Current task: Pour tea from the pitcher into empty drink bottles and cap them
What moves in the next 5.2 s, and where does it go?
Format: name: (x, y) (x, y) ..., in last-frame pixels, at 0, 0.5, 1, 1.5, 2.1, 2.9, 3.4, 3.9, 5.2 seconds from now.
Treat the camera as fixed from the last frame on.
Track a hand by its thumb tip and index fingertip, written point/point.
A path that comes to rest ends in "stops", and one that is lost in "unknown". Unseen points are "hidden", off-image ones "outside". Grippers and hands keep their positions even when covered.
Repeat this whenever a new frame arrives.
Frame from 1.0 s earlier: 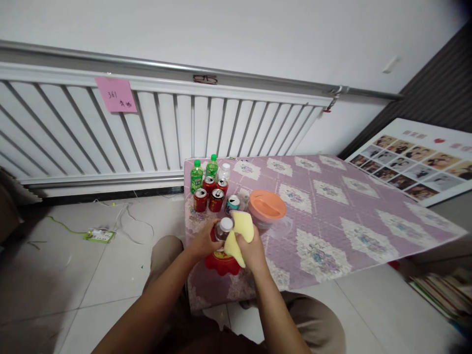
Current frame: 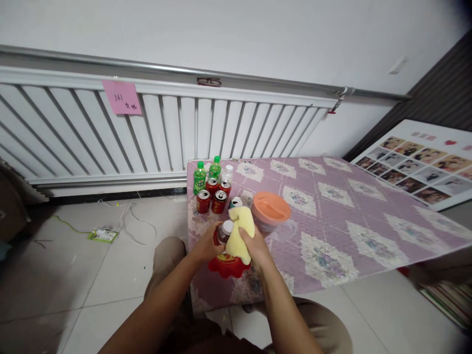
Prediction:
yellow cloth: (240, 234) (239, 246) (238, 259) (234, 246) (245, 248) (248, 247) (237, 255) (238, 254) (258, 269)
white-capped bottle of tea: (223, 234) (226, 234) (227, 238) (225, 234) (228, 236) (230, 236) (225, 235) (226, 235) (241, 244)
left hand: (226, 246)/(225, 224) (231, 244)/(221, 224) (218, 245)/(219, 222) (216, 243)/(222, 226) (229, 251)/(231, 225) (230, 252)/(225, 221) (231, 250)/(226, 223) (228, 244)/(222, 219) (237, 252)/(232, 223)
right hand: (238, 228)/(239, 221) (237, 240)/(249, 228) (238, 250)/(245, 239) (232, 241)/(243, 228) (242, 242)/(249, 234) (244, 242)/(253, 234) (236, 249)/(242, 236) (240, 247)/(238, 240) (262, 262)/(265, 248)

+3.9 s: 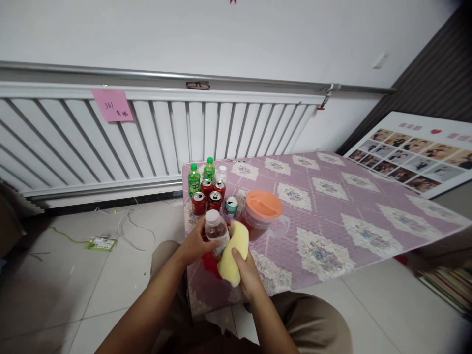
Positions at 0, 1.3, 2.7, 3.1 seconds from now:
yellow cloth: (234, 253) (255, 267) (262, 262) (262, 262)
white-capped bottle of tea: (217, 234) (229, 241) (315, 206) (310, 205)
left hand: (221, 243)/(215, 219) (231, 250)/(225, 222) (199, 244)/(189, 234) (204, 247)/(193, 235)
right hand: (234, 245)/(233, 239) (257, 259)/(260, 245) (304, 208)/(316, 208) (296, 210)/(305, 208)

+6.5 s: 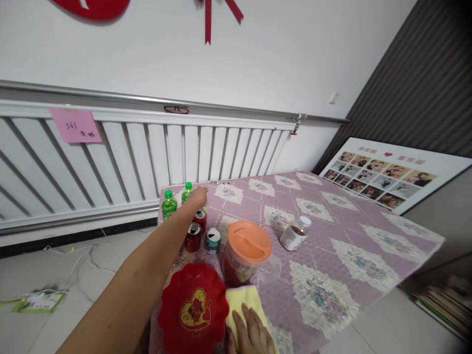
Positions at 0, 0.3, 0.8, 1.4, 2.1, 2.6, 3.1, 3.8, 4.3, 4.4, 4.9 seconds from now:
clear bottle with white and yellow label: hidden (209, 193) (197, 263) (190, 304) (193, 300) (194, 297) (195, 296) stops
white bottle cap: hidden (205, 180) (190, 234) (192, 279) (194, 282) (194, 283) (194, 281) (193, 284) (207, 270) (219, 273) (223, 348)
left hand: (211, 196)/(209, 191) (205, 183)/(209, 174) (194, 241)/(199, 217) (197, 300)/(194, 254) unknown

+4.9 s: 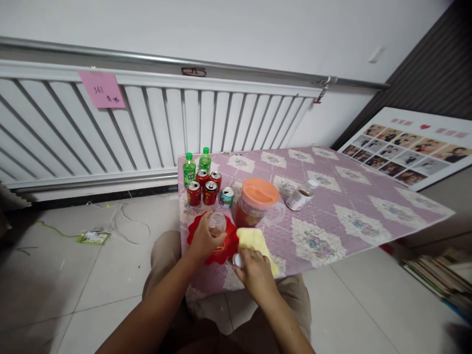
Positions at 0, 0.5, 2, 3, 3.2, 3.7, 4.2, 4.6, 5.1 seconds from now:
clear pitcher with orange lid: (255, 204) (255, 204) (254, 198) (248, 220) (243, 226) (231, 227) (222, 225) stops
right hand: (238, 265)/(238, 252) (231, 275)/(230, 263) (278, 197)/(280, 209) (286, 205)/(286, 213) (280, 208)/(279, 212) (267, 210)/(274, 219) (262, 206)/(277, 219) (260, 205)/(273, 217) (259, 205)/(267, 215)

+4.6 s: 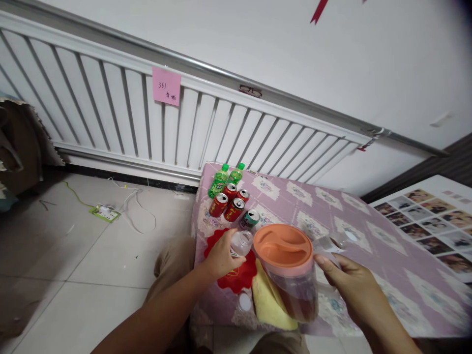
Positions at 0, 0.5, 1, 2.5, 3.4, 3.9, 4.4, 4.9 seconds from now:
right hand: (313, 254)/(324, 272) (311, 253)/(314, 265) (310, 251)/(314, 262) (307, 249)/(310, 258) (307, 249)/(310, 257) (306, 249)/(313, 261) (307, 249)/(312, 260) (306, 249)/(309, 257)

